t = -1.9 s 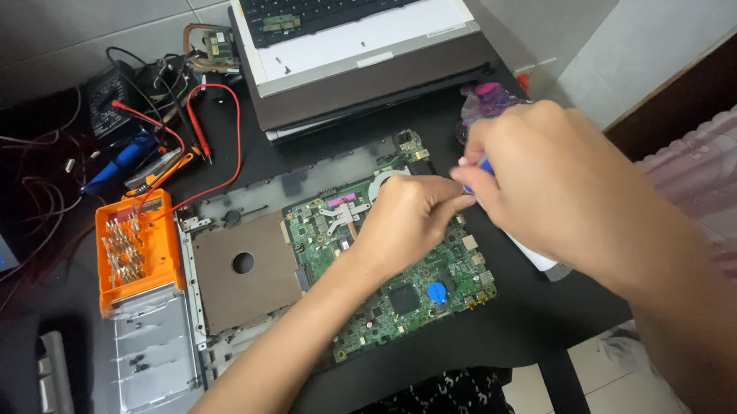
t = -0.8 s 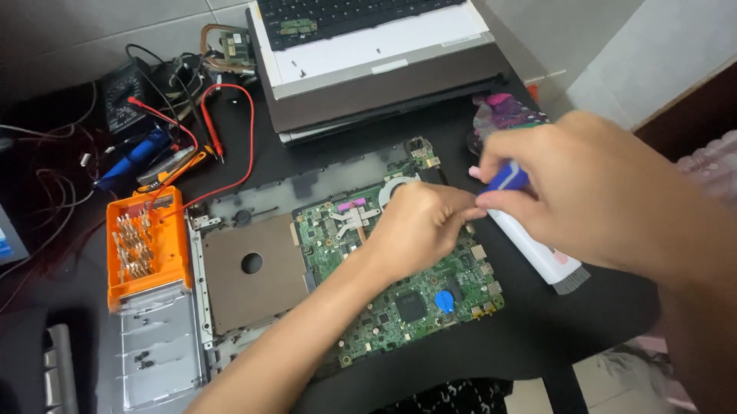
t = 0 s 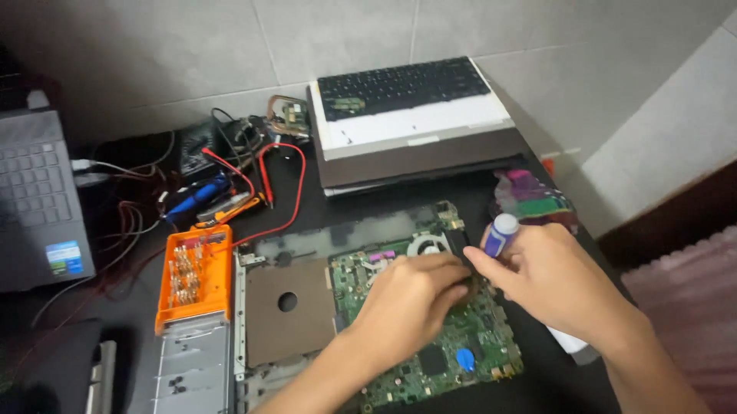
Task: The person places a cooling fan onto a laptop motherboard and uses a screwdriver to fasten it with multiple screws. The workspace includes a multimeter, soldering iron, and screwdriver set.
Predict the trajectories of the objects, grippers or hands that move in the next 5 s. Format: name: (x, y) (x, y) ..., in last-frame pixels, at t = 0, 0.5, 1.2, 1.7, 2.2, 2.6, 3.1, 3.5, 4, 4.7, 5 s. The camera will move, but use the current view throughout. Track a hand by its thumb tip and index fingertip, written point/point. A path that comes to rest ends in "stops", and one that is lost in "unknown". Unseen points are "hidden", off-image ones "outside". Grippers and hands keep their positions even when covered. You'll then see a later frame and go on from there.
blue and grey screwdriver: (495, 241) (519, 106) (455, 126) (462, 125) (488, 184) (497, 251) (486, 284) (493, 282) (495, 281) (489, 266) (490, 258)
small black screw: (416, 122) (416, 122) (416, 122) (409, 133) (418, 190) (414, 226) (409, 275) (407, 269) (394, 260) (392, 256) (394, 254)
left hand: (462, 288)/(468, 280) (426, 302)/(428, 297) (422, 300)/(420, 302) (418, 299)/(420, 303) (408, 289)/(417, 286) (396, 272)/(400, 266) (401, 279)/(402, 275) (397, 276)/(404, 267) (381, 261)/(397, 256) (378, 260)/(398, 251) (381, 259)/(397, 257)
right hand: (469, 256)/(530, 271) (477, 104)/(487, 100) (434, 122)/(435, 125) (440, 121)/(439, 123) (462, 187)/(457, 182) (465, 256)/(459, 246) (456, 285)/(447, 276) (465, 286)/(456, 277) (472, 284)/(461, 264) (473, 265)/(458, 250) (473, 257)/(460, 249)

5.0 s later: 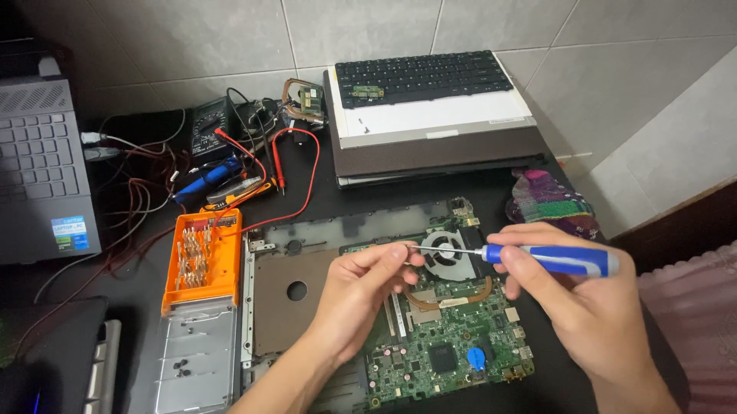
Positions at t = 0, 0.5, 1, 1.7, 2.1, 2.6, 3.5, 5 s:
blue and grey screwdriver: (524, 258) (519, 197) (480, 169) (459, 166) (461, 168) (462, 170) (472, 164) (481, 160)
left hand: (404, 252)/(420, 250) (411, 261)/(422, 255) (407, 261)/(418, 254) (407, 261)/(412, 249) (412, 259)/(419, 247) (416, 265)/(418, 249) (420, 255)/(415, 230) (471, 198)/(470, 199)
right hand: (507, 255)/(492, 246) (512, 194)/(526, 190) (451, 139)/(479, 111) (432, 150)/(450, 103) (429, 153)/(447, 103) (431, 150)/(449, 104) (441, 150)/(459, 108) (464, 145)/(463, 125)

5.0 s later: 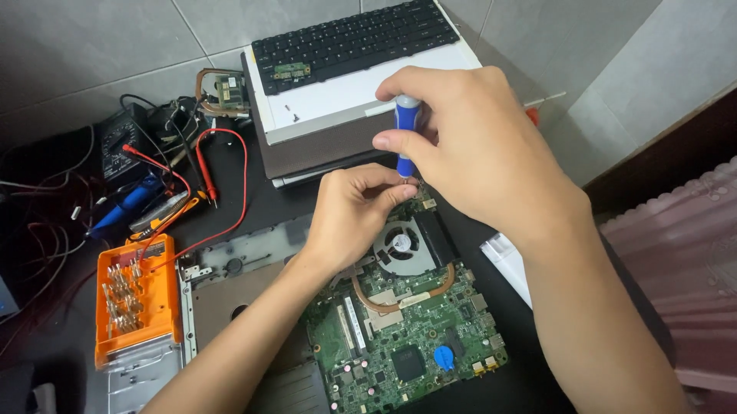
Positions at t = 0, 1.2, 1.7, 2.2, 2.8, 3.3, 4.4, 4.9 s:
blue and grey screwdriver: (407, 149) (414, 158) (415, 168) (421, 168) (412, 174) (408, 170) (412, 179) (410, 180)
left hand: (414, 189)/(414, 188) (420, 198)/(415, 205) (416, 204)/(425, 198) (424, 210)/(415, 209) (423, 208)/(414, 214) (419, 212)/(403, 221) (418, 208)/(420, 211) (418, 209)/(409, 213)
right hand: (381, 135)/(379, 109) (395, 159)/(408, 147) (392, 173)/(373, 135) (386, 174)/(436, 176) (411, 163)/(436, 194) (416, 172)/(412, 178) (412, 195)/(394, 160) (376, 172)/(439, 187)

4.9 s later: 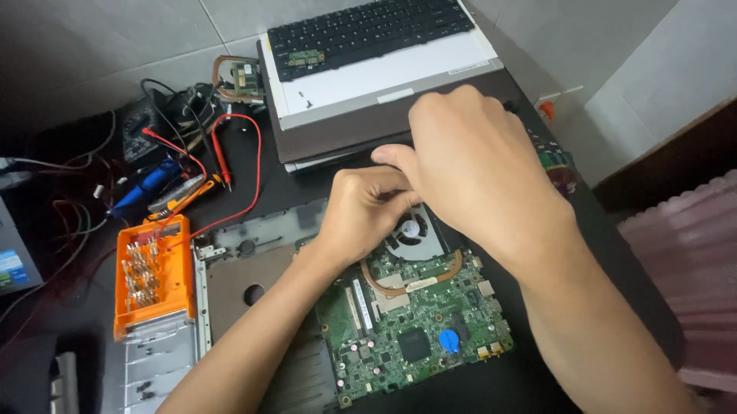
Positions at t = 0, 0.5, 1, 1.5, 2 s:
left hand: (427, 193)/(418, 197) (426, 192)/(420, 203) (409, 190)/(400, 209) (426, 197)/(416, 209) (419, 194)/(421, 202)
right hand: (385, 153)/(448, 167) (450, 171)/(423, 178) (407, 158)/(457, 170) (402, 159)/(435, 183) (419, 166)/(416, 165)

